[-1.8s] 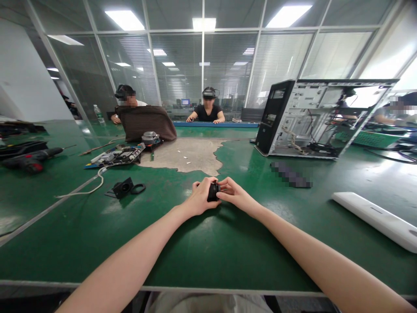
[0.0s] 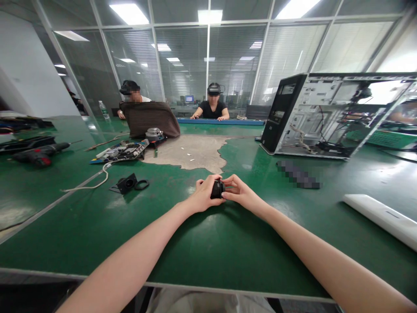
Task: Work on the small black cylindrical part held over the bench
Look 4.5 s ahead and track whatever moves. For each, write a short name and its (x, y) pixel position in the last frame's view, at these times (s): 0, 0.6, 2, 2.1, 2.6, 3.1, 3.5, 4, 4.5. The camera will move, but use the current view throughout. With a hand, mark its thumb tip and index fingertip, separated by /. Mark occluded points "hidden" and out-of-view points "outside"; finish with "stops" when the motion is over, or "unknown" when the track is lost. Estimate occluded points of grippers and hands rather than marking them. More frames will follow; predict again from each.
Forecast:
left hand: (225, 201)/(223, 180) (224, 201)/(223, 179) (226, 202)/(223, 173) (227, 204)/(223, 170) (224, 205)/(223, 171) (218, 201)/(221, 181) stops

